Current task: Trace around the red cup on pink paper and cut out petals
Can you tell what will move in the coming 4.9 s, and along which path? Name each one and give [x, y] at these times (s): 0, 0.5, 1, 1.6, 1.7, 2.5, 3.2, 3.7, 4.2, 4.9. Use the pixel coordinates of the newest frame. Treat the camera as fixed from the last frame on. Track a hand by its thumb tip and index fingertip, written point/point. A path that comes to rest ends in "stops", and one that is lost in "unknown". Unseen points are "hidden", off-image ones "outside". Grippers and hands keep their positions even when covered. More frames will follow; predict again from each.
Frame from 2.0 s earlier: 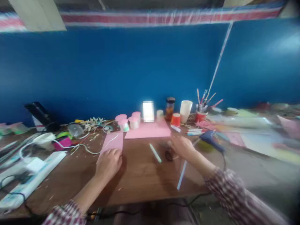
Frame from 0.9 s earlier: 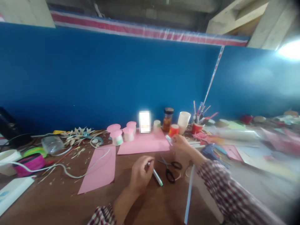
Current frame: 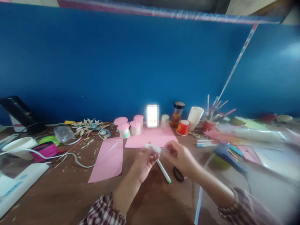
small white tube: [154, 149] [163, 155] [163, 159] [182, 141] stops
small pink paper sheet: [108, 160] [108, 160] [108, 160] [108, 160] [108, 160] [108, 160] [115, 178] [129, 187] [139, 180] [139, 183]
left hand: [151, 147]/[150, 142] [164, 159]/[162, 156] [167, 161]/[168, 156] [161, 157]/[158, 147] [160, 155]/[158, 147] [142, 165]/[143, 158] [127, 218]/[130, 195] outside/[129, 211] [117, 200]/[120, 185] [115, 207]/[119, 196]
right hand: [166, 153]/[166, 151] [170, 154]/[168, 150] [171, 158]/[168, 154] [187, 141]/[185, 140] [190, 138]/[188, 137] [167, 185]/[165, 177] [172, 181]/[168, 177] [171, 179]/[169, 176] [176, 188]/[171, 184] [172, 191]/[163, 193]

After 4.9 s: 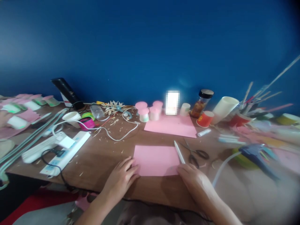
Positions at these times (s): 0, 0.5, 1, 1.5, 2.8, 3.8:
small pink paper sheet: [156, 161] [156, 161] [156, 162] [156, 160] [155, 160] [149, 160]
left hand: [137, 173]/[140, 166] [137, 178]/[138, 168] [139, 169]/[140, 172] [138, 168]/[140, 170] [136, 168]/[137, 171] [131, 182]/[131, 187]
right hand: [185, 174]/[177, 173] [184, 173]/[180, 176] [178, 172]/[175, 174] [140, 190]/[140, 160] [139, 191]/[141, 159] [142, 195]/[138, 167]

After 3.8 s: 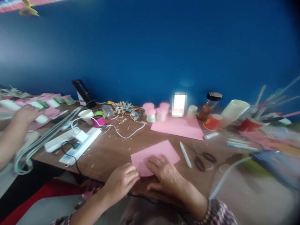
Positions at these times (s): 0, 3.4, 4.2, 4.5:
small pink paper sheet: [155, 157] [150, 154] [153, 156] [153, 156]
red paper cup: [213, 122] [216, 121] [170, 152] [166, 154]
left hand: [138, 177]/[137, 181] [146, 173]/[150, 162] [151, 173]/[155, 165] [151, 174]/[155, 165]
right hand: [147, 190]/[144, 163] [218, 121]/[221, 116] [171, 154]/[169, 142] [167, 157]/[165, 145]

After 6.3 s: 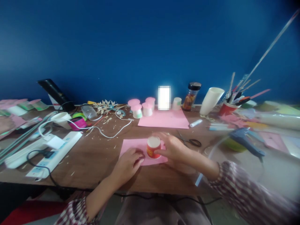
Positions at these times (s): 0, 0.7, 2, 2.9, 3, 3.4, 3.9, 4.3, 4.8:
red paper cup: [154, 147] [156, 141] [155, 151] stops
white marker with green end: [172, 138] [172, 138] [172, 138] [172, 138] [172, 138] [172, 138] [172, 138] [171, 139] [164, 128]
left hand: [141, 159]/[145, 157] [145, 165]/[145, 153] [144, 168]/[144, 160] [145, 158]/[144, 148] [149, 157]/[146, 144] [157, 155]/[152, 139] [157, 154]/[152, 141] [157, 155]/[150, 141] [155, 156]/[149, 143]
right hand: [156, 151]/[152, 134] [160, 144]/[158, 129] [157, 156]/[153, 138] [157, 155]/[153, 138] [156, 156]/[154, 136] [158, 154]/[153, 136] [183, 141]/[184, 140] [175, 147]/[174, 141] [175, 133]/[173, 132]

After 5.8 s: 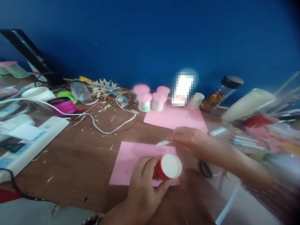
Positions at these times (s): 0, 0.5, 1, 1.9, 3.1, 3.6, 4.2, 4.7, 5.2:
white marker with green end: [164, 143] [165, 144] [154, 141] [153, 152] hidden [164, 147] [178, 149] [187, 157] [200, 174]
right hand: [180, 142]/[168, 142] [184, 141]/[171, 145] [167, 138]/[160, 143] [153, 145]/[151, 149] unknown

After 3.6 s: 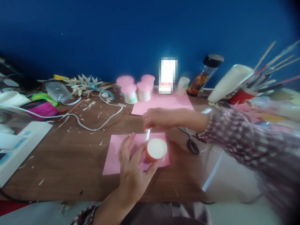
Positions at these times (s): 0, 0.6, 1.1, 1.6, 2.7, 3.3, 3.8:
white marker with green end: [148, 134] [160, 133] [167, 137] [175, 146] [181, 173] [207, 176] [202, 125]
right hand: [150, 129]/[148, 133] [166, 129]/[160, 132] [176, 134]/[169, 136] [184, 148]/[180, 148] [187, 182]/[182, 176] [219, 183]/[202, 179] [200, 125]/[200, 131]

